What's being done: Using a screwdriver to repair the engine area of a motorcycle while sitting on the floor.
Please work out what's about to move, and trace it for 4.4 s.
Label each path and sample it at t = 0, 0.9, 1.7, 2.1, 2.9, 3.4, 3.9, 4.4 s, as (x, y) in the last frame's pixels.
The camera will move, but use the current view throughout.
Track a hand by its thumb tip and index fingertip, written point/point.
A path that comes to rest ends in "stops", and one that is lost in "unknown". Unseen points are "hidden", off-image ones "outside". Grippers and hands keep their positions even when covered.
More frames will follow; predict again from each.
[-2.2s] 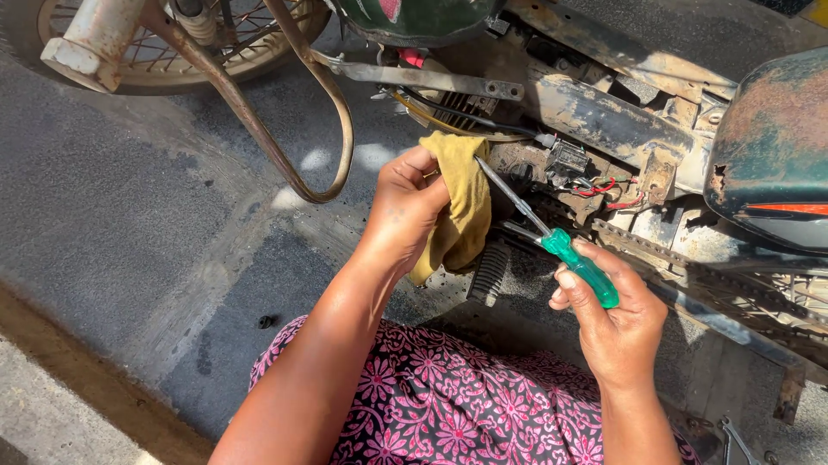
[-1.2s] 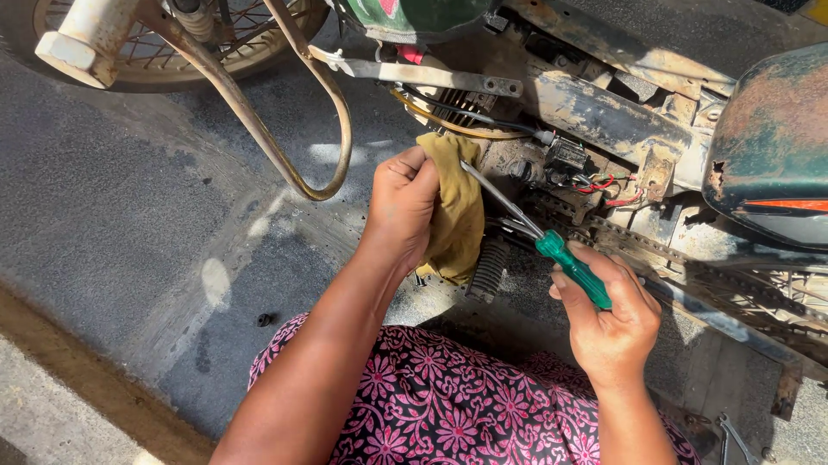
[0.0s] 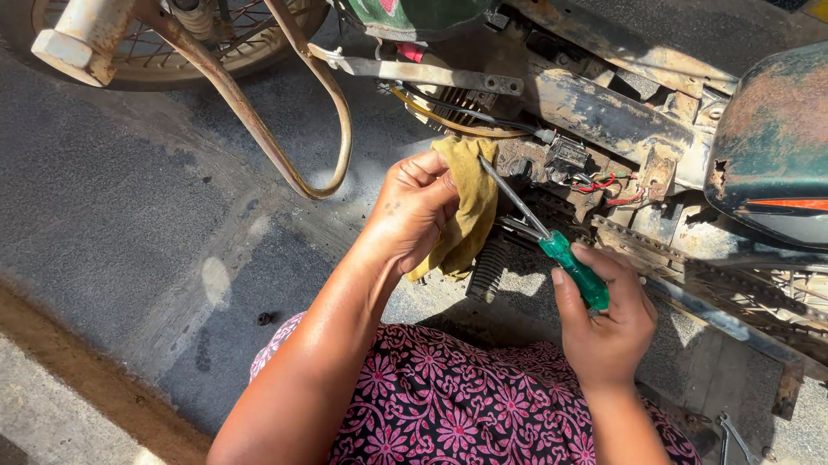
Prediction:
green-handled screwdriver: (550, 240) (540, 243) (563, 232) (641, 251) (611, 244) (590, 241) (554, 237) (551, 236)
yellow cloth rag: (467, 207) (461, 208) (470, 198) (427, 178) (439, 186) (451, 200) (442, 192) (439, 187)
left hand: (467, 171)/(479, 157) (462, 176)/(461, 184) (454, 159)/(453, 177) (419, 152)/(429, 136) (420, 151)/(425, 132) (421, 151)/(430, 138) (416, 151)/(424, 135) (416, 148)/(421, 142)
right hand: (559, 271)/(581, 253) (554, 270)/(574, 260) (568, 268)/(587, 246) (665, 275)/(687, 268) (617, 264)/(637, 245) (592, 263)/(619, 246) (534, 270)/(556, 248) (534, 272)/(559, 249)

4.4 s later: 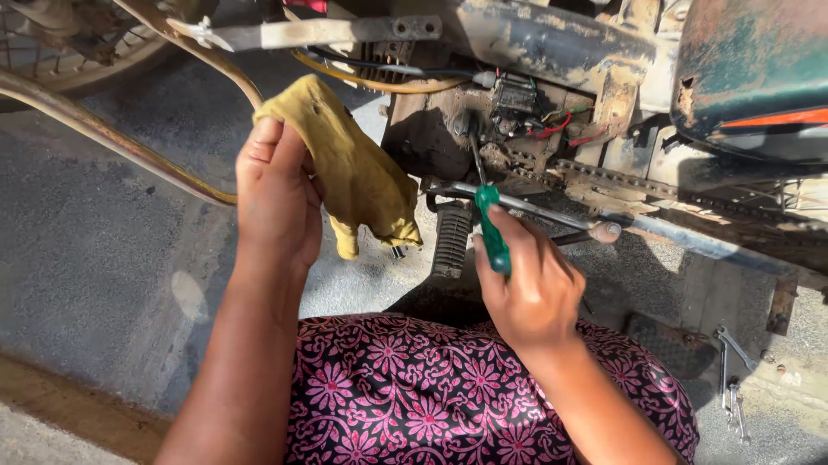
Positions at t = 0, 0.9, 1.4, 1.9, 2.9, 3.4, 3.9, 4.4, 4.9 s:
green-handled screwdriver: (486, 195) (562, 188) (510, 217) (404, 224) (394, 213) (377, 209) (405, 200) (521, 218) (663, 305)
yellow cloth rag: (348, 165) (315, 188) (301, 221) (296, 209) (303, 203) (290, 185) (301, 195) (343, 234) (361, 265)
left hand: (306, 126)/(310, 117) (170, 117)/(293, 89) (279, 139)/(284, 163) (253, 128)/(290, 134) (254, 130)/(294, 145) (251, 130)/(290, 135) (264, 134)/(299, 136) (322, 214)/(320, 220) (384, 281)/(379, 283)
right hand: (478, 239)/(496, 209) (635, 216)/(612, 197) (574, 240)/(567, 213) (457, 239)/(444, 217) (419, 225)/(417, 204) (420, 223)/(412, 201) (425, 220)/(425, 197) (558, 249)/(562, 223) (722, 350)/(720, 336)

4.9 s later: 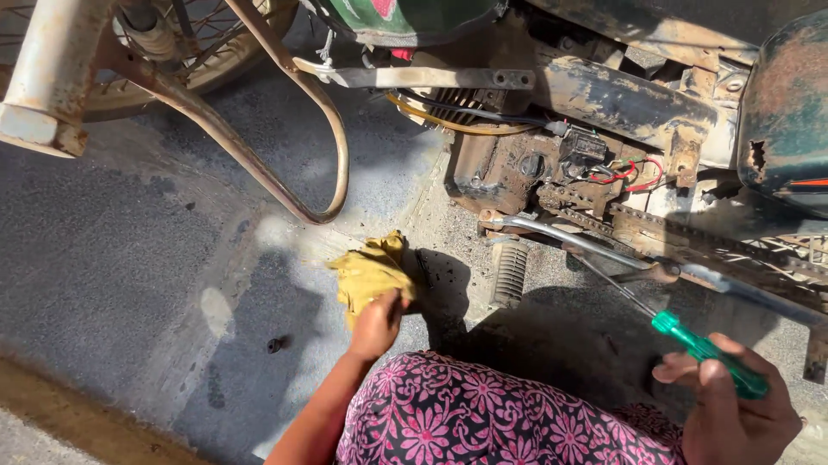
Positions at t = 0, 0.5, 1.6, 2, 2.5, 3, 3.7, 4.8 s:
green-handled screwdriver: (664, 322) (661, 326) (614, 299) (573, 269) (547, 237) (519, 191) (527, 197) (465, 242)
yellow cloth rag: (371, 275) (322, 274) (332, 269) (280, 293) (299, 253) (304, 265) (315, 267) (388, 241)
left hand: (394, 291)/(387, 294) (327, 262)/(333, 267) (351, 257)/(350, 261) (348, 252)/(353, 260) (311, 258)/(319, 251) (313, 262)/(321, 262) (315, 261)/(325, 260) (382, 234)/(387, 216)
right hand: (717, 363)/(713, 351) (720, 372)/(715, 360) (655, 349)/(655, 323) (611, 315)/(613, 292) (561, 279)/(575, 249) (524, 225)/(535, 200) (532, 233)/(547, 206) (502, 260)/(490, 240)

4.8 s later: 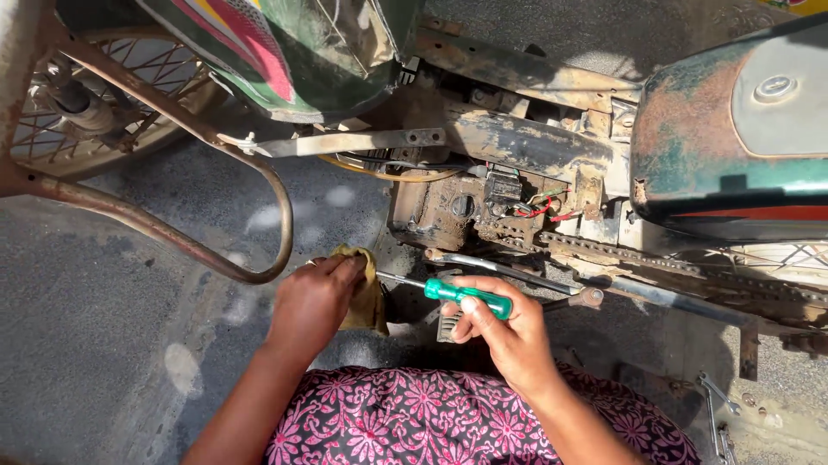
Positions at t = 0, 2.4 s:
green-handled screwdriver: (435, 288) (622, 247)
yellow cloth rag: (361, 294) (391, 270)
right hand: (471, 303)/(459, 283) (660, 276)/(660, 253)

